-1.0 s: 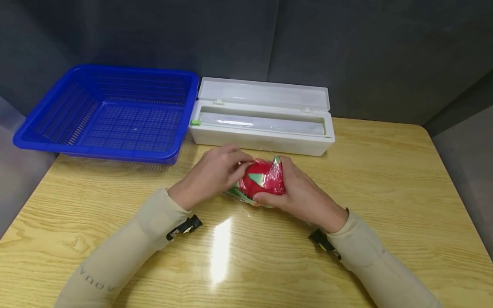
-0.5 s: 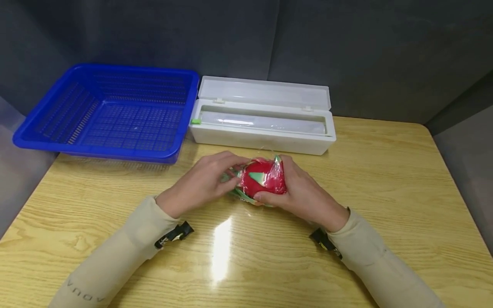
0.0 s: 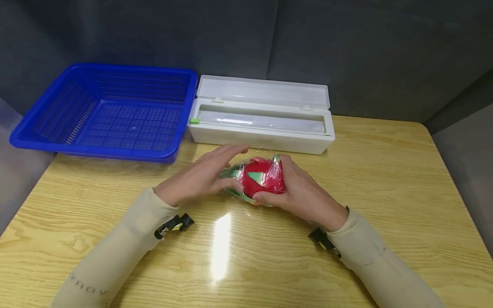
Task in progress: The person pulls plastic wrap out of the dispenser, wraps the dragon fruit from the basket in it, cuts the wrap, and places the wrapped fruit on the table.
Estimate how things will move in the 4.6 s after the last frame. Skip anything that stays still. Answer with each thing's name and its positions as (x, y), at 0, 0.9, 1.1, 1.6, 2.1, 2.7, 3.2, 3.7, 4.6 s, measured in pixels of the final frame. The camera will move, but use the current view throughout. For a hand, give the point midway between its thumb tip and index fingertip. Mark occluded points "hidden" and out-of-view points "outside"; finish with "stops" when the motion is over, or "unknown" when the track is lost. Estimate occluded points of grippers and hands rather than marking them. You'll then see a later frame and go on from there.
left hand: (254, 166) (267, 160) (277, 169) (277, 172) (266, 172) (260, 177) (245, 177) (240, 176) (234, 185)
right hand: (268, 180) (268, 180) (268, 179) (268, 179) (268, 180) (283, 184) (296, 186) (300, 183) (300, 181)

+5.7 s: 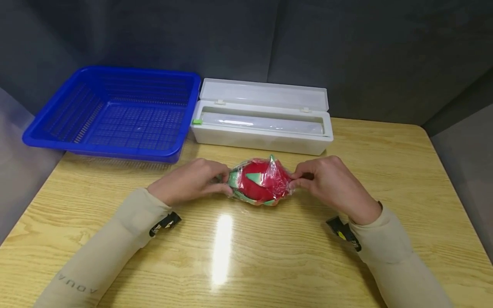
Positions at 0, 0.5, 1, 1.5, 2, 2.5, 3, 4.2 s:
left hand: (236, 190) (238, 185) (226, 183) (224, 172) (225, 179) (224, 180) (225, 186) (241, 176)

